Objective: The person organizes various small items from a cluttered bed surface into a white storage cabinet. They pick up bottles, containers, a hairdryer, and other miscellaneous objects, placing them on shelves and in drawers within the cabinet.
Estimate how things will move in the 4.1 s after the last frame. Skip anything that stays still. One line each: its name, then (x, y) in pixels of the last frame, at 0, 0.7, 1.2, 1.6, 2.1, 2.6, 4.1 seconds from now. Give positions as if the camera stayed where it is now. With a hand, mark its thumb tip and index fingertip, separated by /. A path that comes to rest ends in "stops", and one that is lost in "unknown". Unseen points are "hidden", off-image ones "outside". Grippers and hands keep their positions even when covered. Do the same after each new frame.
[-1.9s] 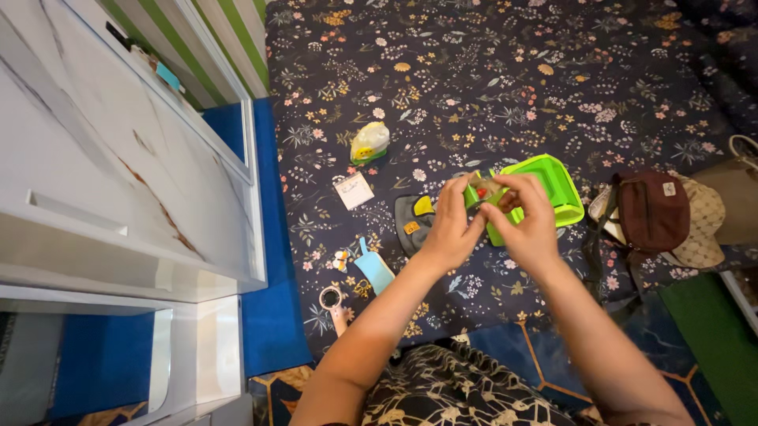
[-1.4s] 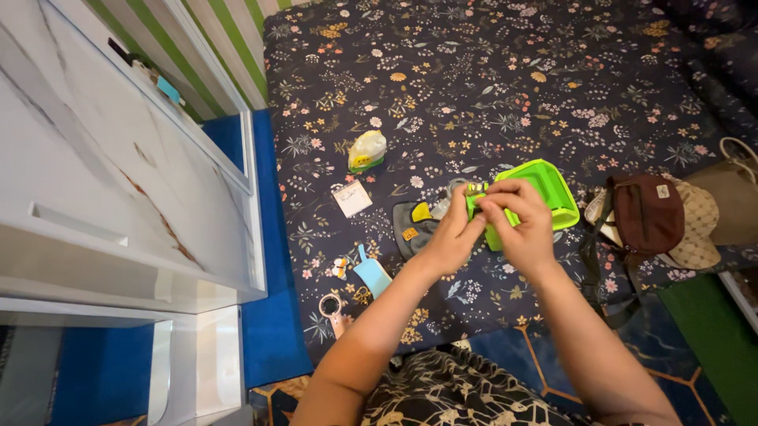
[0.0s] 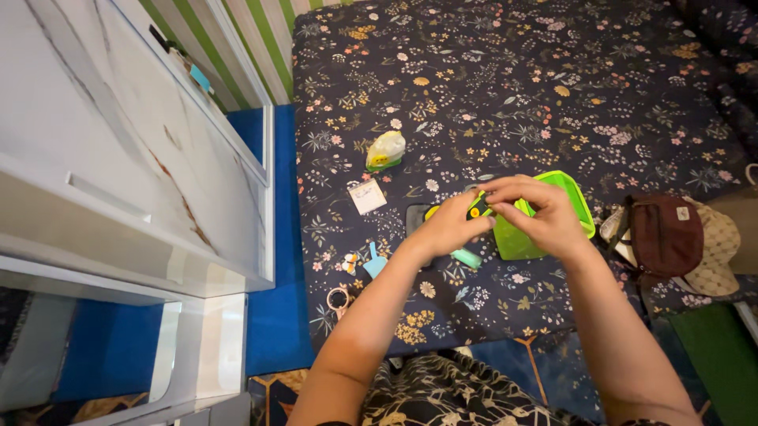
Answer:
small green box: (478, 207) (458, 201) (380, 233) (288, 331) outside outside hidden
left hand: (490, 222)/(493, 203) (469, 210)/(466, 189) (377, 220)/(401, 218) (267, 301)/(290, 285) outside outside outside
right hand: (497, 207)/(490, 200) (480, 215)/(461, 188) (407, 220)/(387, 198) (280, 326)/(255, 319) outside outside unknown

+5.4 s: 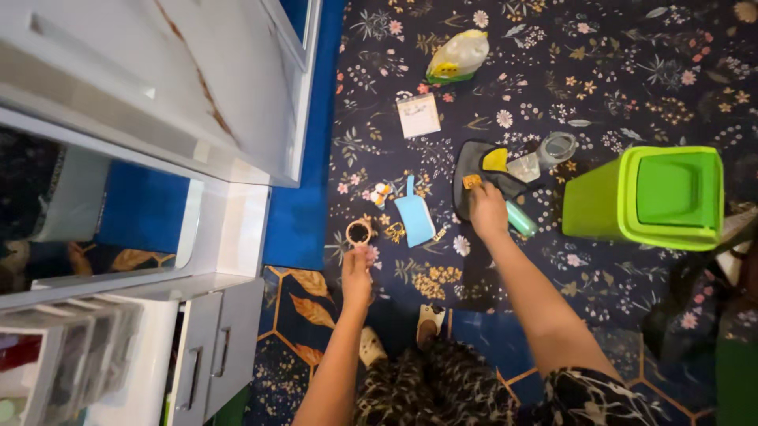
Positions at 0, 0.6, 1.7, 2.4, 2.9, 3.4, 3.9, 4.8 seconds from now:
small orange packet: (471, 181) (446, 234) (393, 235) (393, 235) (393, 235) (393, 235) (393, 235) hidden
clear plastic cup: (525, 167) (525, 167) (450, 180) (669, 155) (712, 208) (690, 211) (690, 211) hidden
clear glass jar: (555, 149) (555, 149) (554, 147) (585, 240) (620, 301) (505, 269) (440, 237) outside
green spray bottle: (519, 219) (519, 219) (519, 219) (519, 219) (519, 219) (519, 219) (512, 228) (252, 279)
green swing-lid bin: (649, 198) (649, 198) (649, 198) (649, 198) (709, 209) (688, 211) (688, 211) hidden
left hand: (360, 250)/(369, 250) (442, 224)/(441, 226) (456, 195)/(443, 164) (647, 190)/(641, 123) (662, 233)/(676, 170) (507, 293)/(503, 252) (460, 252)/(435, 219) (160, 425)/outside
right hand: (472, 200)/(472, 187) (455, 239)/(448, 221) (534, 173)/(573, 141) (566, 240)/(616, 215) (597, 303)/(652, 282) (511, 280)/(524, 247) (510, 245)/(524, 222) (249, 300)/(242, 285)

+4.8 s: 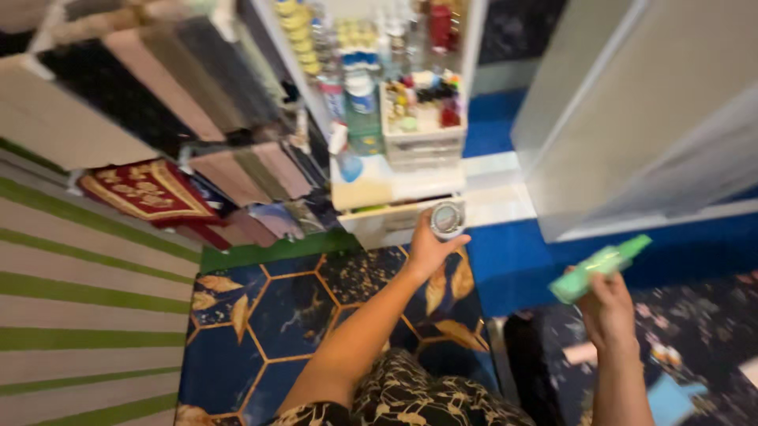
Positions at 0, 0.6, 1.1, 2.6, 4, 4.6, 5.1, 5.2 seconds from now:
clear glass jar: (447, 220) (307, 168) (342, 122) (332, 110) (308, 86) stops
green spray bottle: (598, 269) (418, 187) (399, 126) (398, 103) (287, 102) (316, 122) (314, 110) (329, 101)
tall clear bottle: hidden (389, 45) (389, 45) (389, 45) (380, 53) (346, 26) (363, 22) (363, 22)
left hand: (468, 239)/(442, 211) (328, 178)/(305, 162) (354, 138)/(333, 122) (338, 125)/(317, 103) (300, 112)/(289, 102) (327, 134)/(314, 129) (332, 117)/(331, 115) (343, 112)/(341, 107)
right hand: (594, 275)/(593, 263) (409, 186)/(416, 179) (390, 131)/(397, 122) (390, 108)/(399, 103) (385, 79)/(394, 75) (368, 61)/(369, 43) (391, 45)/(394, 38) (392, 50)/(396, 41)

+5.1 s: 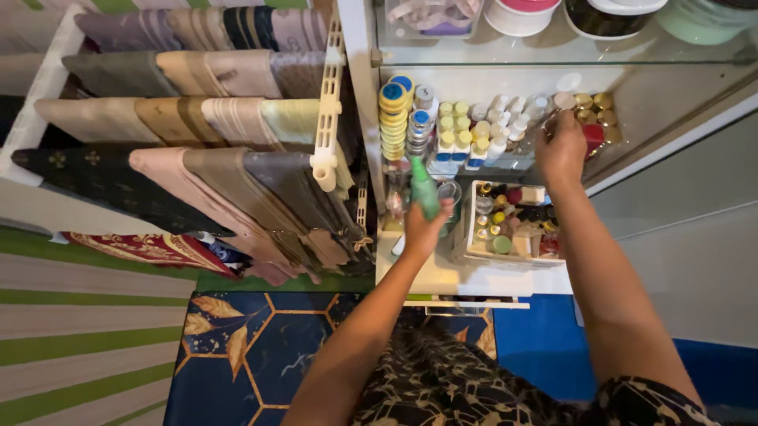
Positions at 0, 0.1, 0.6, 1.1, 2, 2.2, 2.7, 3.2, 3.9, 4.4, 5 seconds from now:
green spray bottle: (424, 192) (446, 185) (480, 187) (475, 194) (448, 196) (446, 197) (447, 196) (454, 193) stops
red perfume bottle: (591, 138) (591, 138) (591, 138) (591, 138) (591, 138) (591, 138) (591, 138) (574, 135) (559, 132) (567, 127) (558, 134)
tall clear bottle: (545, 128) (544, 126) (554, 139) (559, 138) (544, 130) stops
small white bottle: (496, 147) (496, 147) (496, 147) (496, 147) (496, 147) (509, 141) (537, 132) (548, 120) stops
left hand: (450, 208)/(445, 201) (466, 206)/(461, 195) (494, 209)/(482, 193) (490, 215)/(476, 202) (465, 211)/(455, 192) (464, 211)/(453, 193) (464, 211)/(453, 193) (469, 210)/(457, 191) (468, 223)/(454, 198) (461, 221)/(443, 195) (466, 219)/(453, 199)
right hand: (542, 130)/(553, 125) (541, 135)/(552, 127) (544, 141)/(557, 135) (540, 158)/(552, 137) (519, 145)/(526, 135) (496, 153)/(502, 137) (530, 142)/(535, 129) (535, 128)/(544, 112) (526, 160)/(535, 163) (541, 148)/(554, 154) (550, 134)/(569, 121)

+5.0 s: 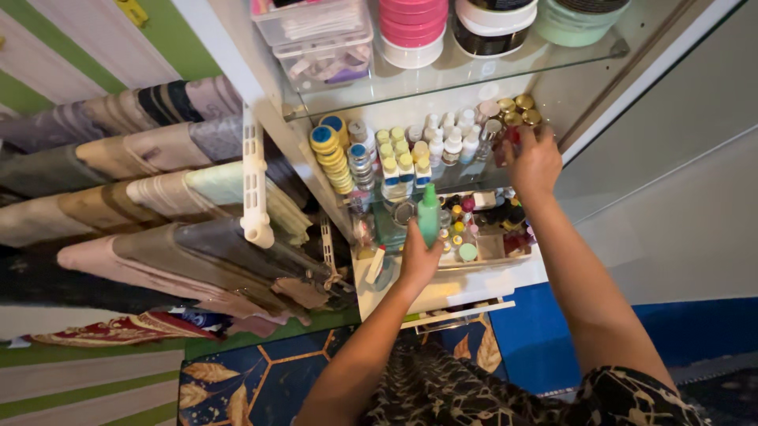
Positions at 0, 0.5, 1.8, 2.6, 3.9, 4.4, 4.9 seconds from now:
green spray bottle: (428, 215) (486, 197) hidden hidden hidden hidden hidden
left hand: (442, 235)/(426, 217) (490, 228)/(475, 198) (442, 211)/(440, 190) (630, 401)/(632, 387) outside outside outside
right hand: (507, 140)/(522, 126) (483, 211)/(487, 194) outside outside outside outside outside

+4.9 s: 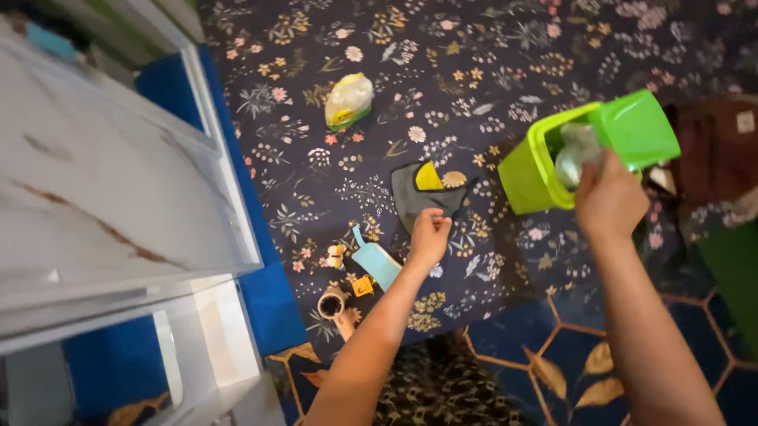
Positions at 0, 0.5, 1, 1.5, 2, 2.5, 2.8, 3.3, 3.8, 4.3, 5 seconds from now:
grey and yellow cloth: (426, 193) (427, 205) (445, 231) (427, 225) (427, 225) (427, 225) (427, 225) hidden hidden hidden hidden
small light blue dustpan: (375, 263) (375, 263) (375, 263) (354, 276) (374, 256) (368, 281) (340, 315) hidden hidden hidden hidden
pink handheld mini fan: (336, 311) (336, 311) (336, 311) (317, 320) (303, 328) (278, 366) (279, 385) outside outside outside outside
small orange and white toy: (335, 256) (335, 256) (335, 256) (335, 256) (335, 256) (335, 256) (335, 256) (340, 279) outside outside hidden
left hand: (447, 219)/(438, 212) (411, 188)/(398, 178) (469, 260)/(464, 245) (329, 331)/(305, 344) (323, 348)/(309, 350) (301, 389)/(285, 388) (303, 409)/(294, 406) outside outside outside outside
right hand: (586, 166)/(600, 162) (550, 167)/(565, 165) (449, 230)/(453, 210) (365, 277)/(370, 253) (389, 256)/(388, 257) (382, 288)/(380, 286) (329, 299)/(328, 283) (316, 339)/(311, 324) outside outside outside

